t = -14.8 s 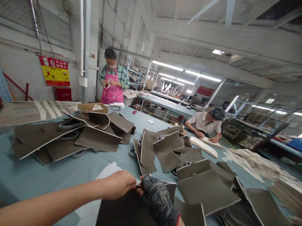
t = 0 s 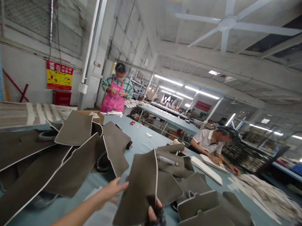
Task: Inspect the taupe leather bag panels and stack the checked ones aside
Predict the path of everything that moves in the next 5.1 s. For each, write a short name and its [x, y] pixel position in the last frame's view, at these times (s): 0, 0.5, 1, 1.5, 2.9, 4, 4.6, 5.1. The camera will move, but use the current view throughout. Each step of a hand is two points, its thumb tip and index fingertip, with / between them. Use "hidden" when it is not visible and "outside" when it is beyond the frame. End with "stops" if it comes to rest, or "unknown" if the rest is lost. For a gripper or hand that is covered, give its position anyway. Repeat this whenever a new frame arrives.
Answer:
taupe leather bag panel: [139, 187] outside outside outside outside outside outside outside
small white cloth: [144, 218] [144, 218] [144, 218] [144, 218] [142, 214] [142, 209] hidden hidden
left hand: [127, 180]/[127, 180] outside outside outside [110, 224]/outside outside outside/[106, 225] outside

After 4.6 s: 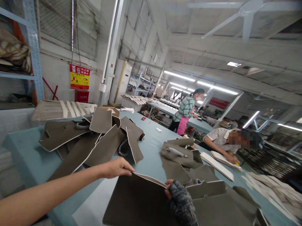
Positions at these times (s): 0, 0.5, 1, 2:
left hand: [132, 177]/[136, 175] [136, 181]/[137, 186] [149, 184]/[150, 186] [151, 185]/[151, 190]
right hand: [167, 189]/[165, 188] [169, 186]/[166, 186] [167, 187]/[162, 187] [161, 188]/[157, 188]

